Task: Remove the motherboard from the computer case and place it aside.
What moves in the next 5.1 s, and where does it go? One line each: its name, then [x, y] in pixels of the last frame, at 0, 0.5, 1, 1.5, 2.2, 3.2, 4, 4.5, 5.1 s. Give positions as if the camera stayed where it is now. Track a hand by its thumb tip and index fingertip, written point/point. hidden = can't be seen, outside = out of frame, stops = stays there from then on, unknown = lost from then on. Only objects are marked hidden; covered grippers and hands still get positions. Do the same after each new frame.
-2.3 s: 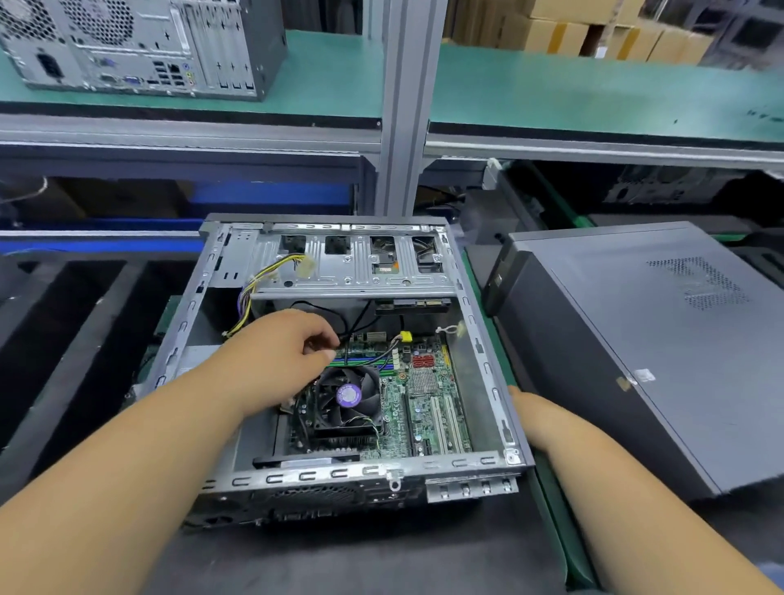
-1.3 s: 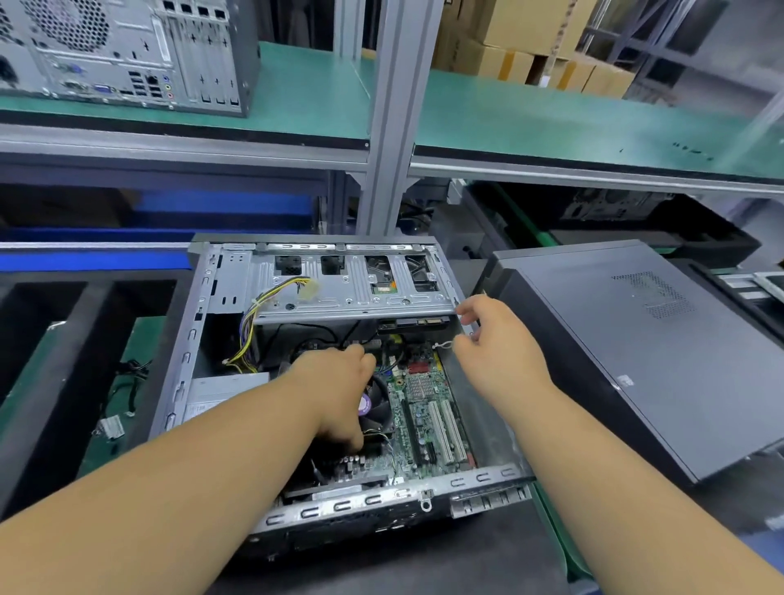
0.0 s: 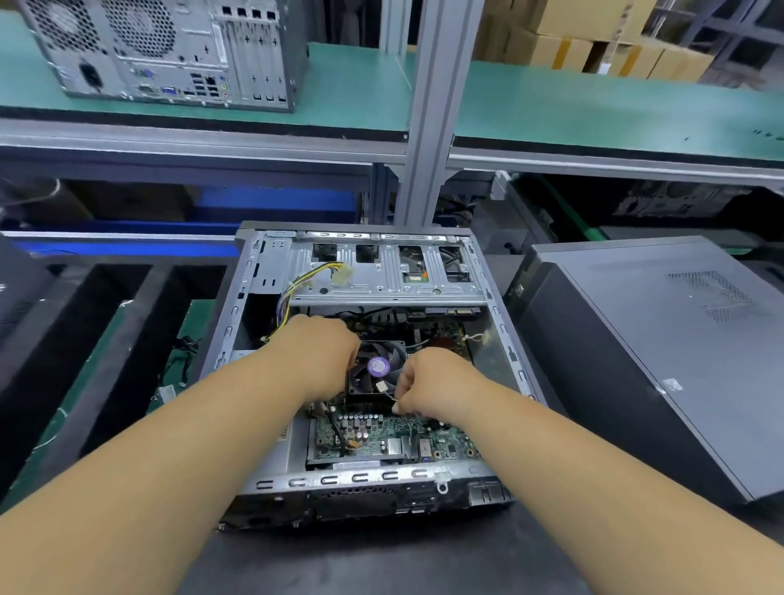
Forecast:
green motherboard with CPU fan: [386, 405] [388, 408] [386, 405] [387, 404] [388, 388] [379, 388] [384, 385] [386, 396] [387, 398]
left hand: [342, 366]/[354, 362] [320, 409]/[318, 419] [346, 423]/[305, 424] [336, 432]/[323, 416] [346, 438]/[339, 411] [344, 433]/[332, 411] [308, 425]/[309, 413] [307, 426]/[316, 414] [297, 424]/[318, 400]
right hand: [393, 408]/[399, 405] [400, 388]/[388, 392] [380, 394]/[376, 337] [380, 365]/[382, 330] [394, 397]/[411, 386] [420, 425]/[400, 381] [417, 428]/[394, 372] [444, 433]/[416, 374] [447, 437]/[413, 380]

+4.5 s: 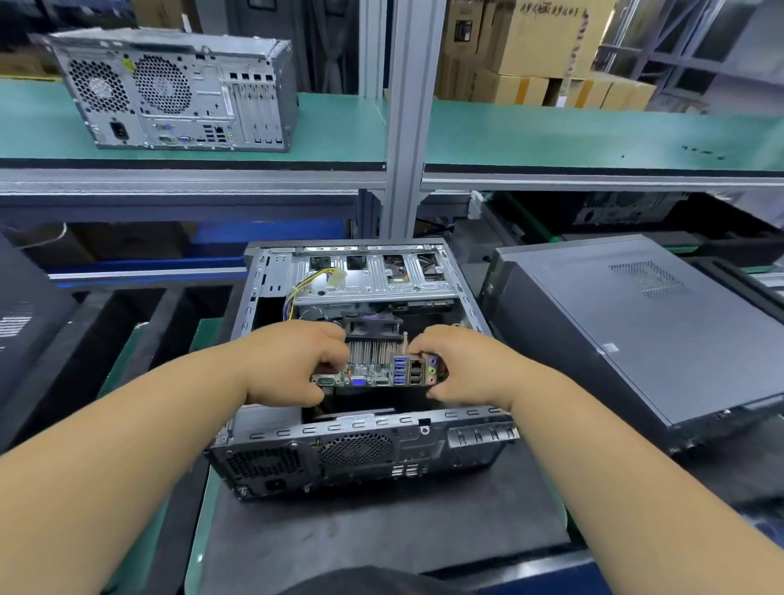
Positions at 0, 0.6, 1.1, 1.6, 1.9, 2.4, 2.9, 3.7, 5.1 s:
green motherboard with CPU fan: [375, 359] [375, 357] [361, 338] [362, 331] [394, 299] [425, 263] [403, 261] [271, 307] [274, 366]
left hand: [314, 388]/[321, 377] [306, 384]/[322, 362] [311, 352]/[333, 337] [319, 324]/[318, 311] [292, 254]/[295, 246] [308, 287]/[310, 288] [365, 182]/[402, 199] [168, 278]/[226, 268] [169, 320]/[214, 322]
right hand: [425, 392]/[400, 348] [426, 392]/[396, 349] [412, 358]/[387, 314] [392, 343]/[395, 324] [406, 286]/[404, 259] [415, 223]/[425, 195] [374, 208]/[383, 204] [398, 253]/[392, 258] [381, 335]/[385, 339]

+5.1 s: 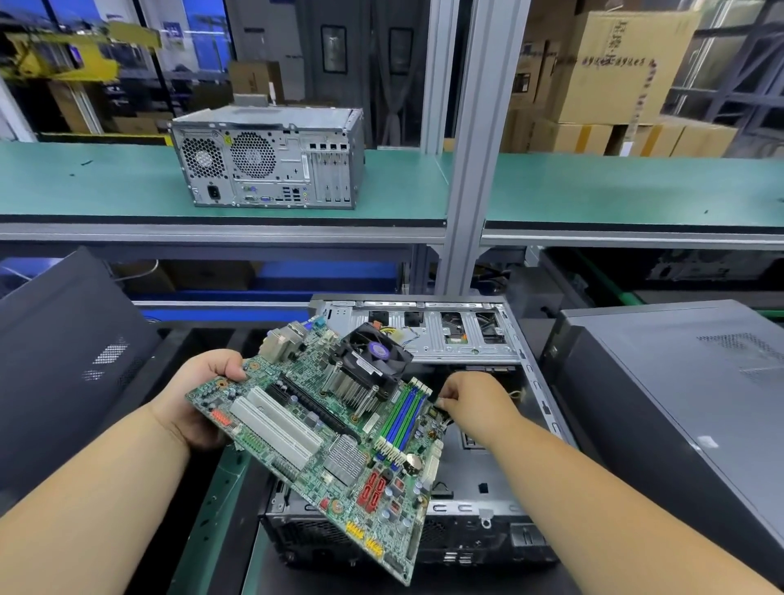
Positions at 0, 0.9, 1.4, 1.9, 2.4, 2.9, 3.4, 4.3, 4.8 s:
green motherboard with CPU fan: [333, 432] [274, 411] [274, 432] [260, 360] [273, 352] [387, 365] [580, 375] [714, 417] [702, 424]
left hand: [243, 379]/[282, 384] [160, 394]/[223, 368] [157, 436]/[218, 404] [145, 402]/[192, 339] [138, 391]/[200, 330] [258, 407]/[332, 349] [551, 408]/[568, 356] [734, 451]/[690, 409] [734, 449]/[697, 427]
right hand: [437, 399]/[441, 404] [455, 380]/[440, 389] [379, 335]/[366, 336] [395, 462]/[384, 441] [413, 412]/[407, 417] [477, 366]/[486, 372] [734, 382]/[744, 396] outside outside

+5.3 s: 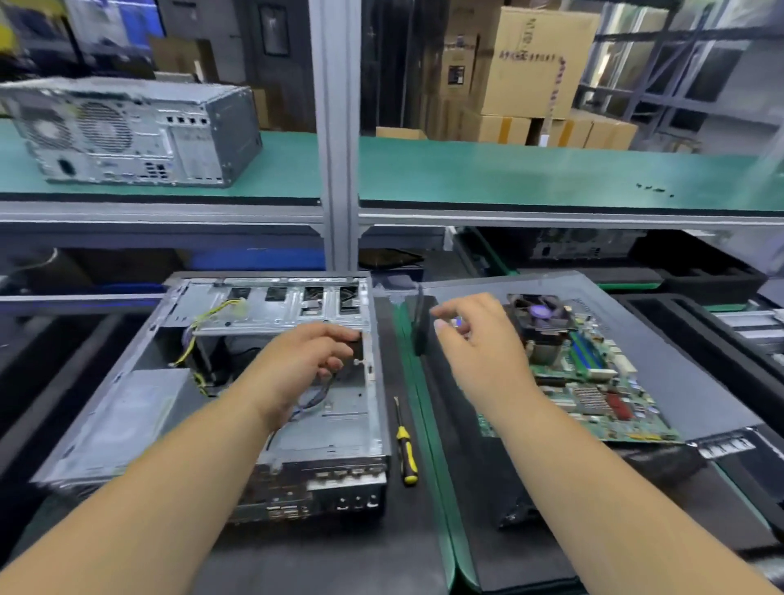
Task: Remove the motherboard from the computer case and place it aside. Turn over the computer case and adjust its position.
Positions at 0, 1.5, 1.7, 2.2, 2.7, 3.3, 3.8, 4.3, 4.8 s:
open metal computer case: [239, 393] [276, 400] [277, 398] [276, 405] [259, 396] [231, 393] [239, 391] [250, 387] [248, 386]
left hand: [341, 352]/[359, 340] [245, 384]/[253, 386] [244, 370]/[253, 402] [225, 376]/[250, 365] [210, 483]/[237, 455] [82, 433]/[128, 384] [64, 426]/[37, 405] [183, 424]/[76, 439] [133, 447]/[76, 422]
right hand: [440, 320]/[432, 314] [331, 378]/[389, 338] [330, 379]/[390, 340] [335, 377]/[390, 341] [366, 367]/[381, 362] [296, 408]/[318, 412] [319, 341]/[337, 339] [325, 347]/[341, 343] [312, 359]/[331, 342]

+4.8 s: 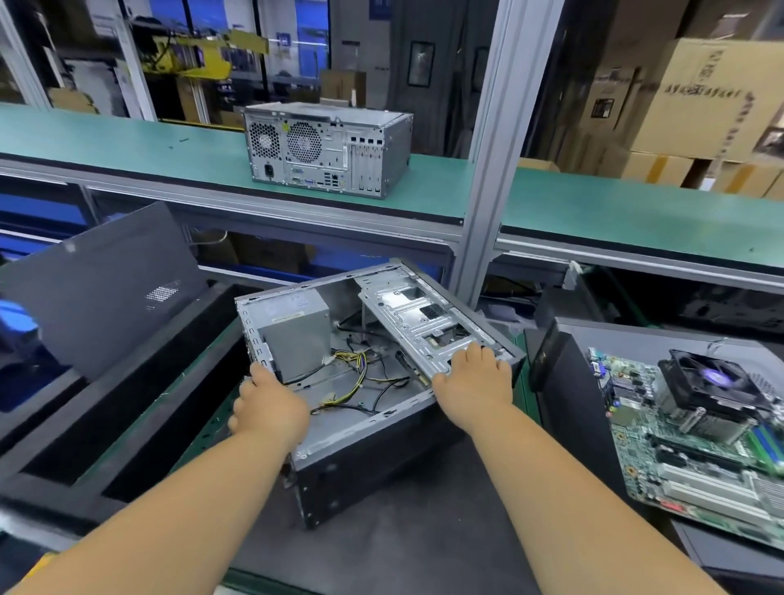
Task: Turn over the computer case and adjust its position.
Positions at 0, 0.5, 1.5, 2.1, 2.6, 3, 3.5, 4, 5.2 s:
open metal computer case: [368, 378] [349, 374] [355, 383] [368, 388] [373, 380] [364, 370] [340, 365] [345, 375] [364, 357]
left hand: [289, 403]/[254, 370] [251, 364]/[261, 329] [271, 308]/[271, 289] [309, 364]/[237, 359] [290, 362]/[240, 336] [281, 336]/[250, 301] [280, 321]/[261, 282] [283, 322]/[242, 301] [266, 338]/[278, 326]
right hand: [444, 367]/[459, 356] [443, 354]/[463, 350] [469, 417]/[489, 390] [443, 348]/[467, 322] [434, 348]/[462, 329] [418, 354]/[458, 339] [392, 364]/[442, 354] [420, 340]/[449, 355] [450, 336]/[450, 339]

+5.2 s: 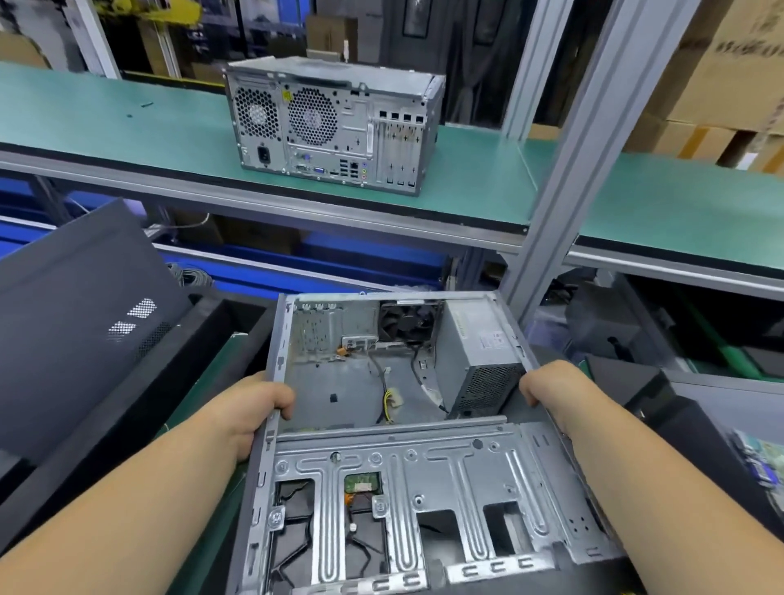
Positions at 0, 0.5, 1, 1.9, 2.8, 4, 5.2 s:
open metal computer case: [416, 436] [452, 353] [447, 358] [465, 330] [461, 363] [462, 344] [472, 347]
yellow and black screwdriver: outside outside outside outside outside hidden [476, 405]
left hand: [280, 419]/[296, 396] [331, 317]/[347, 275] [331, 325]/[346, 290] [332, 331]/[319, 257] [314, 396]/[314, 357] [328, 469]/[300, 451] [390, 437]/[403, 419]
right hand: [525, 396]/[523, 398] [603, 363]/[619, 352] [580, 343]/[586, 341] [603, 373]/[602, 344] [596, 437]/[606, 394] [580, 533]/[585, 545] [479, 401]/[474, 380]

